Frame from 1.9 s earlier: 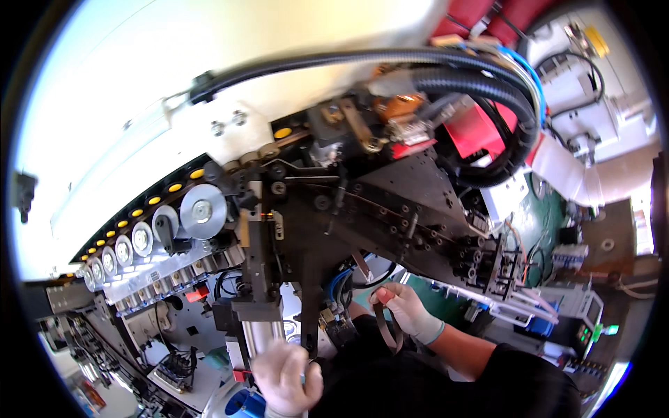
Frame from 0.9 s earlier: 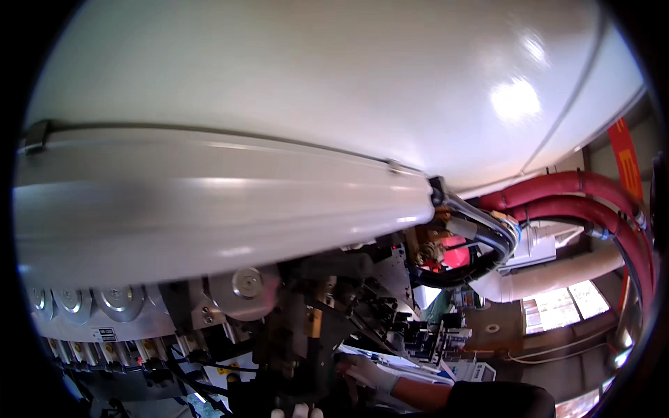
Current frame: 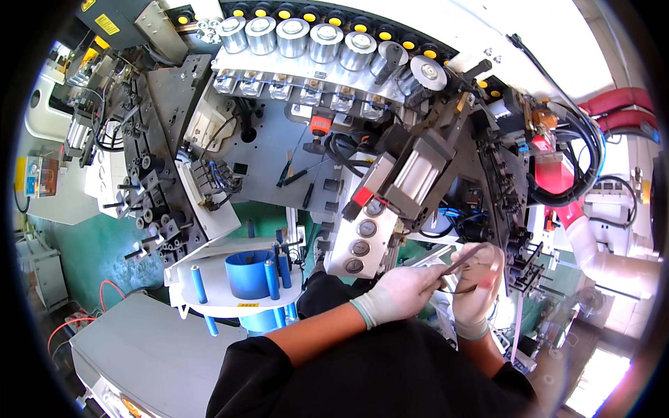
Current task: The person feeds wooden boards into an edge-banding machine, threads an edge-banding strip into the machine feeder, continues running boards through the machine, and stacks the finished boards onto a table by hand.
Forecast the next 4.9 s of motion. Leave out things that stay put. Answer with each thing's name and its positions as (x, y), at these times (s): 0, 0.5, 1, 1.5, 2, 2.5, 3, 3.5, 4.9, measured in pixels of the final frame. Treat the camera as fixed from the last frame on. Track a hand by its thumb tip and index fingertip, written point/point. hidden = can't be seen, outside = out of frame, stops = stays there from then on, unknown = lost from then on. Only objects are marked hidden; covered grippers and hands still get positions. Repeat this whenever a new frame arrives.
short brown edge-banding strip: (463, 261) (451, 346) (388, 414) (362, 411) outside outside outside outside outside
left hand: (436, 287)/(447, 268) (419, 356)/(426, 350) (380, 412)/(370, 411) (364, 397)/(360, 389) outside outside outside outside outside
right hand: (500, 276)/(482, 248) (487, 346)/(474, 328) outside/(406, 416) outside outside outside outside outside outside

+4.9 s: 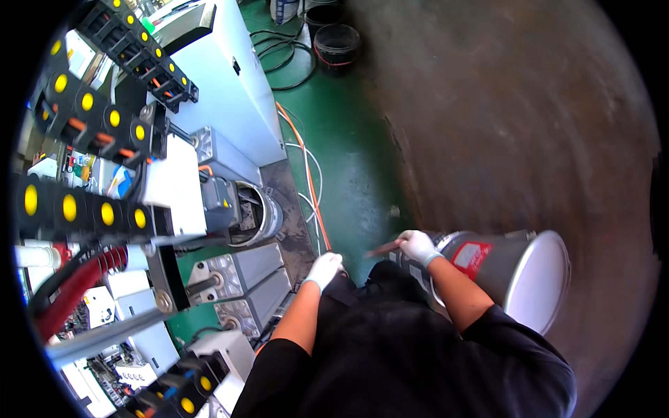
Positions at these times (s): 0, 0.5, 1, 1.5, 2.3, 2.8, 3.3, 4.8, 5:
short brown edge-banding strip: (386, 248) (390, 162) (367, 77) (328, 34) hidden hidden hidden hidden hidden
left hand: (340, 259)/(337, 265) (295, 198)/(293, 204) (289, 110)/(286, 120) (277, 19)/(276, 23) (229, 74)/(229, 78) (188, 73)/(190, 75) (171, 74)/(173, 76) (105, 75)/(103, 79) (104, 75)/(104, 80)
right hand: (402, 244)/(399, 243) (408, 172)/(404, 171) (379, 80)/(378, 83) (336, 34)/(334, 35) (267, 4)/(270, 7) (224, 7)/(225, 9) (167, 44)/(171, 46) (70, 94)/(66, 97) (72, 93)/(67, 99)

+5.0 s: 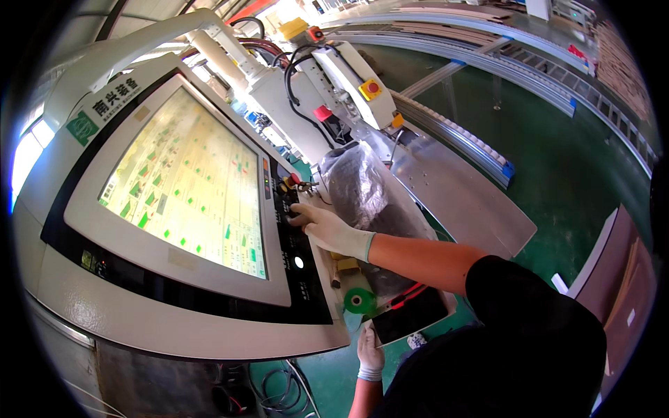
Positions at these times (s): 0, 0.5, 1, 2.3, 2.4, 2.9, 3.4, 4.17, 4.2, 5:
left hand: (372, 331)/(369, 322) (370, 336)/(368, 324) (358, 333)/(371, 327) (499, 233)/(497, 227) (498, 232)/(494, 225) (467, 250)/(444, 256) (465, 236)/(447, 244) (480, 220)/(475, 240) (483, 215)/(478, 234) (624, 257)/(621, 262)
right hand: (307, 231)/(289, 210) (422, 222)/(406, 208) (572, 275)/(571, 264) (595, 280)/(602, 265) (591, 261)/(594, 248) (551, 174)/(550, 176) (485, 134)/(478, 130) (475, 161)/(471, 159) (475, 161)/(472, 159) (452, 163)/(450, 161)

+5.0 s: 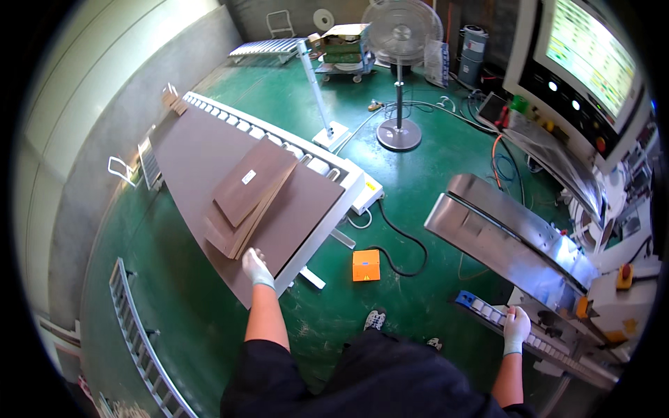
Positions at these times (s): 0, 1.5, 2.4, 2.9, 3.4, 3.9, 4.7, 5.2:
brown rectangular board with white label: (253, 181) (264, 209) (468, 306) (512, 330) (543, 312) (563, 329) hidden hidden
long tool with orange handle: (562, 231) (562, 231) (562, 231) (562, 231) (562, 231) (562, 231) (520, 218) (479, 206)
left hand: (250, 249)/(253, 248) (260, 246)/(269, 243) (405, 266)/(413, 260) (450, 235)/(447, 241) (454, 224)/(452, 222) (450, 230)/(448, 228) (482, 244)/(481, 239) (456, 191)/(472, 195)
right hand: (511, 307)/(511, 313) (508, 303)/(508, 306) (472, 352)/(461, 346) (476, 366)/(470, 358) (504, 347)/(497, 344) (535, 381)/(531, 375) (565, 224)/(567, 215) (483, 207)/(480, 191)

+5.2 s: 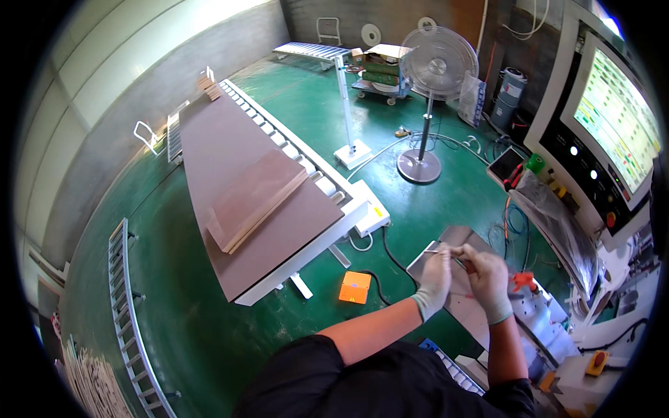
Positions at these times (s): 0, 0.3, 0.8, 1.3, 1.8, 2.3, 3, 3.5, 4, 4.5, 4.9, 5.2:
long tool with orange handle: (466, 262) (446, 291) (444, 279) (438, 258) (420, 241) (434, 245) (545, 282) (543, 295) (539, 299) (543, 298) stops
left hand: (444, 244)/(461, 250) (370, 243)/(387, 252) (329, 262)/(350, 267) (322, 338)/(315, 344) (333, 319)/(329, 323) (327, 326)/(322, 331) (307, 324)/(306, 319) (299, 327)/(298, 325) (303, 330)/(301, 328) (291, 288)/(296, 288) (216, 248)/(216, 255) (223, 248)/(226, 253)
right hand: (467, 265)/(469, 249) (452, 301)/(454, 279) (454, 290)/(457, 285) (449, 266)/(452, 264) (432, 251)/(437, 249) (443, 256)/(447, 252) (535, 285)/(539, 283) (537, 298)/(536, 300) (536, 305)/(534, 301) (525, 317)/(539, 312) (480, 317)/(497, 305) (481, 318)/(497, 305)

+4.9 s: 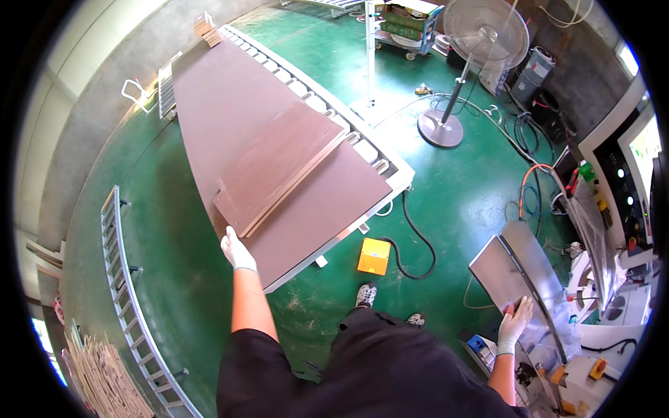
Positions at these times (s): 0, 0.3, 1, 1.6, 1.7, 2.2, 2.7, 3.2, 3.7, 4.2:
brown notched board with drilled holes: (278, 167) (285, 164) (294, 163) (345, 201) (358, 202) (492, 249) (491, 358) (488, 366) (499, 374) (507, 392)
left hand: (235, 226)/(234, 232) (242, 222)/(245, 227) (281, 216)/(287, 216) (346, 293)/(353, 289) (316, 275)/(329, 276) (438, 258)/(448, 247) (446, 344)/(458, 341) (454, 331)/(445, 332) (470, 273)/(491, 257) (476, 271)/(491, 256)
right hand: (513, 309)/(529, 299) (514, 310)/(529, 300) (512, 296)/(522, 290) (387, 249)/(383, 255) (399, 247)/(393, 255) (505, 321)/(503, 318) outside/(442, 410) (430, 404)/(430, 396) outside/(444, 417) outside

